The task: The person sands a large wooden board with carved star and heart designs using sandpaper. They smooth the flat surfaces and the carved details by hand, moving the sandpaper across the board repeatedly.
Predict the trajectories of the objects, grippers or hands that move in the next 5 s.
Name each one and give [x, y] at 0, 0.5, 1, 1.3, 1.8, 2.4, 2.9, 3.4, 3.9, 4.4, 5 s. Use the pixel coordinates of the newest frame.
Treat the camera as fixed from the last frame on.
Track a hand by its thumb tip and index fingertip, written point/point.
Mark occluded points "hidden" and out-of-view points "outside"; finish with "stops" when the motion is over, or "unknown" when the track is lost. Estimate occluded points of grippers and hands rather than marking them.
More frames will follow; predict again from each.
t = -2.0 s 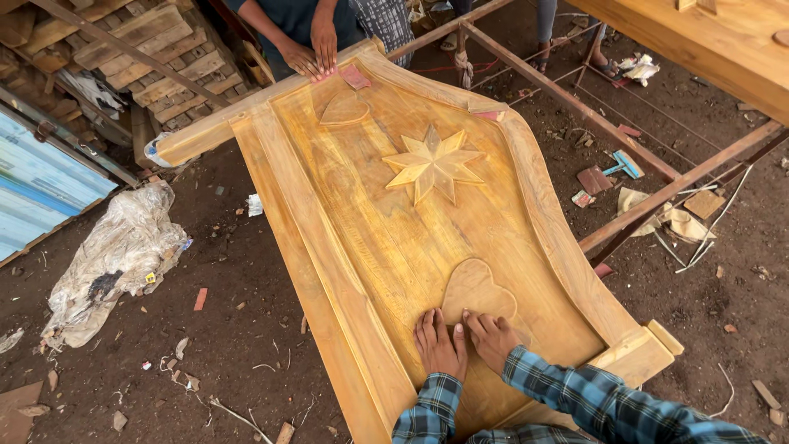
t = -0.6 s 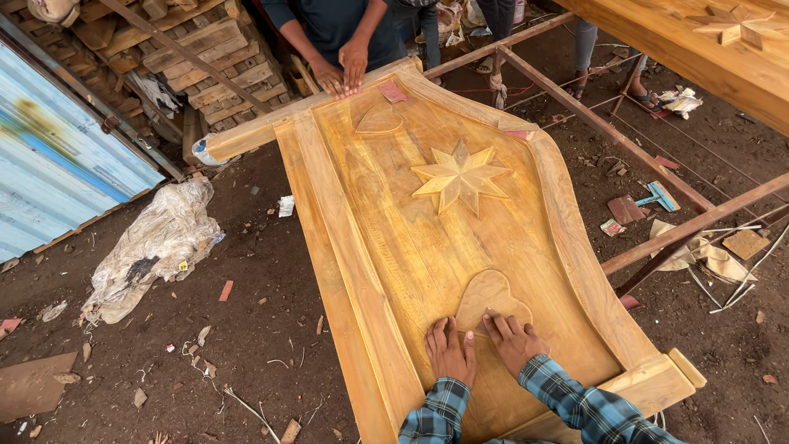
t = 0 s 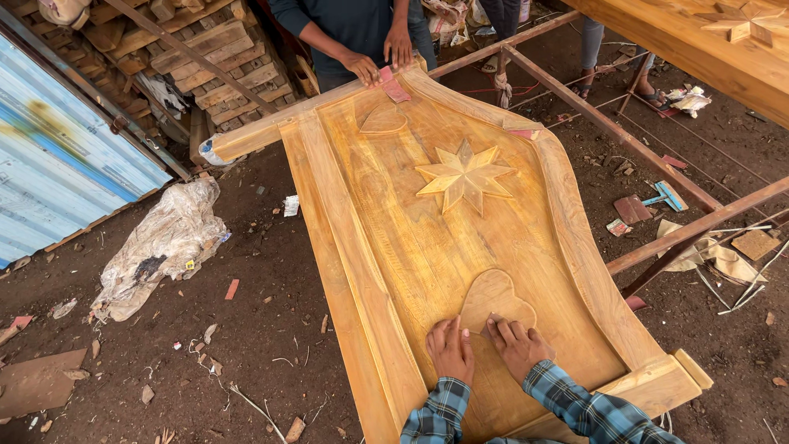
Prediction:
brown sandpaper piece: [493, 319] [496, 319] [495, 322] [493, 325] [495, 305] [488, 305] [492, 313] [494, 313] [487, 311] [480, 296] [480, 308]
left hand: [467, 332]/[457, 319] [471, 337]/[468, 329] [467, 329]/[453, 315] [467, 332]/[456, 320] [464, 333]/[454, 323] [464, 334]/[454, 324] [446, 297]/[421, 278] [468, 336]/[443, 313] stops
right hand: [509, 349]/[493, 318] [512, 348]/[493, 317] [509, 352]/[493, 322] [507, 344]/[492, 318] [508, 322]/[493, 295] [504, 327]/[489, 298] [503, 335]/[491, 308] [501, 339]/[481, 315] [497, 336]/[479, 311] [493, 326]/[471, 298] [491, 337]/[470, 310]

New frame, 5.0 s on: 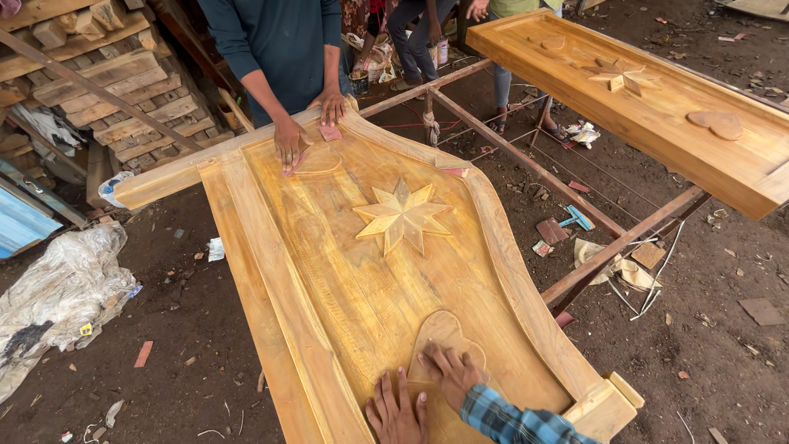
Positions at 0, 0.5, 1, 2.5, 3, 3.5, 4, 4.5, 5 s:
brown sandpaper piece: [430, 354] [434, 359] [432, 382] [444, 345] [458, 315] [483, 342] [475, 349] [495, 374] [483, 365]
left hand: [421, 395]/[396, 371] [408, 364]/[394, 339] [251, 281]/[265, 255] [410, 370]/[406, 367] [408, 364]/[411, 373] [403, 363]/[404, 360] [402, 361]/[403, 361] [408, 384]/[394, 364] [377, 417]/[350, 394]
right hand: [443, 384]/[420, 357] [443, 393]/[427, 370] [449, 393]/[424, 380] [459, 370]/[437, 343] [467, 340]/[443, 321] [455, 359]/[435, 337] [447, 366]/[430, 341] [461, 383]/[447, 356] [451, 378]/[436, 354]

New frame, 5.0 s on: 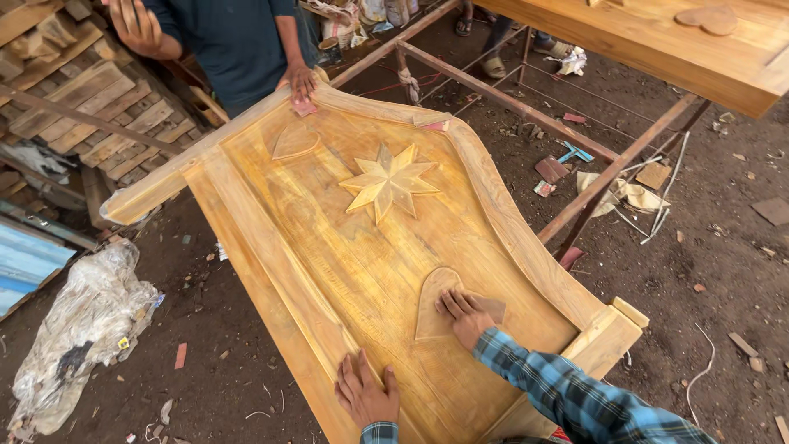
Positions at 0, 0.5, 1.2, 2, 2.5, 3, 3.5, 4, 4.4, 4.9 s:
brown sandpaper piece: [483, 308] [505, 323] [500, 316] [472, 303] [471, 282] [461, 296] [474, 272] [481, 268] [534, 313] [556, 346]
right hand: [455, 324]/[438, 304] [481, 337]/[458, 321] [482, 324]/[457, 313] [460, 316]/[438, 306] [444, 306]/[424, 296] [453, 314]/[429, 309] [451, 297]/[429, 289] [455, 283]/[436, 269] [503, 337]/[479, 319] [520, 366]/[493, 349]

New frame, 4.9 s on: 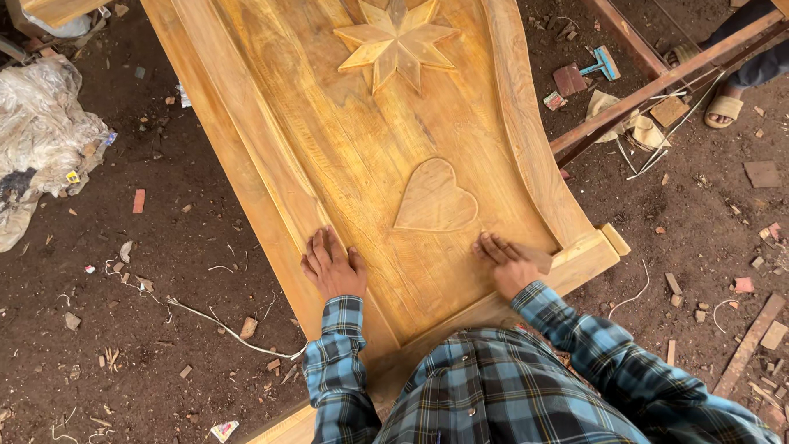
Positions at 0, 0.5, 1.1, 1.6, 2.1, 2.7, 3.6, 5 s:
brown sandpaper piece: [530, 259] [556, 268] [606, 275] [630, 253] [601, 203] [552, 80] [571, 193] [554, 152]
left hand: [353, 251]/[328, 229] [360, 249]/[330, 232] [348, 261]/[323, 249] [361, 263]/[332, 260] [361, 276]/[334, 274] [368, 274]/[339, 269] stops
right hand: [490, 271]/[468, 252] [532, 286]/[504, 263] [584, 295]/[564, 278] [598, 285]/[578, 269] [581, 232]/[556, 222] [524, 93]/[504, 85] [557, 224]/[536, 220] [532, 187]/[515, 176]

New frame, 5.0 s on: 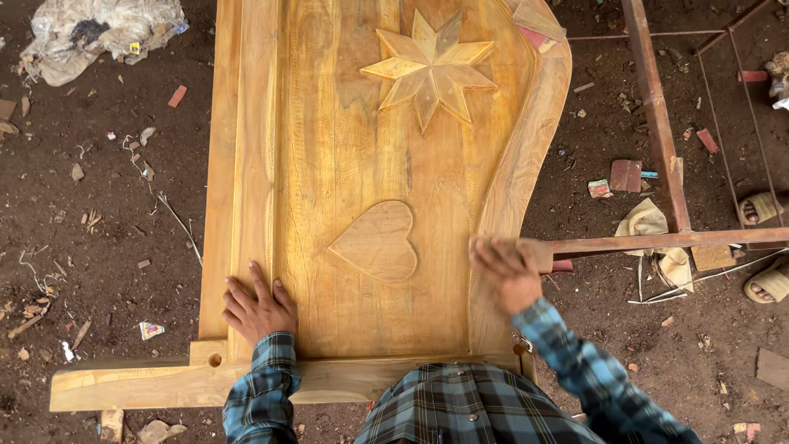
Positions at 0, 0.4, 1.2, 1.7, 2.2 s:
brown sandpaper piece: [528, 254] [538, 248] [497, 287] [492, 268] [501, 202]
right hand: [489, 276]/[474, 257] [505, 264]/[486, 252] [518, 295]/[484, 271] [487, 291]/[498, 257] [492, 224]/[501, 197]

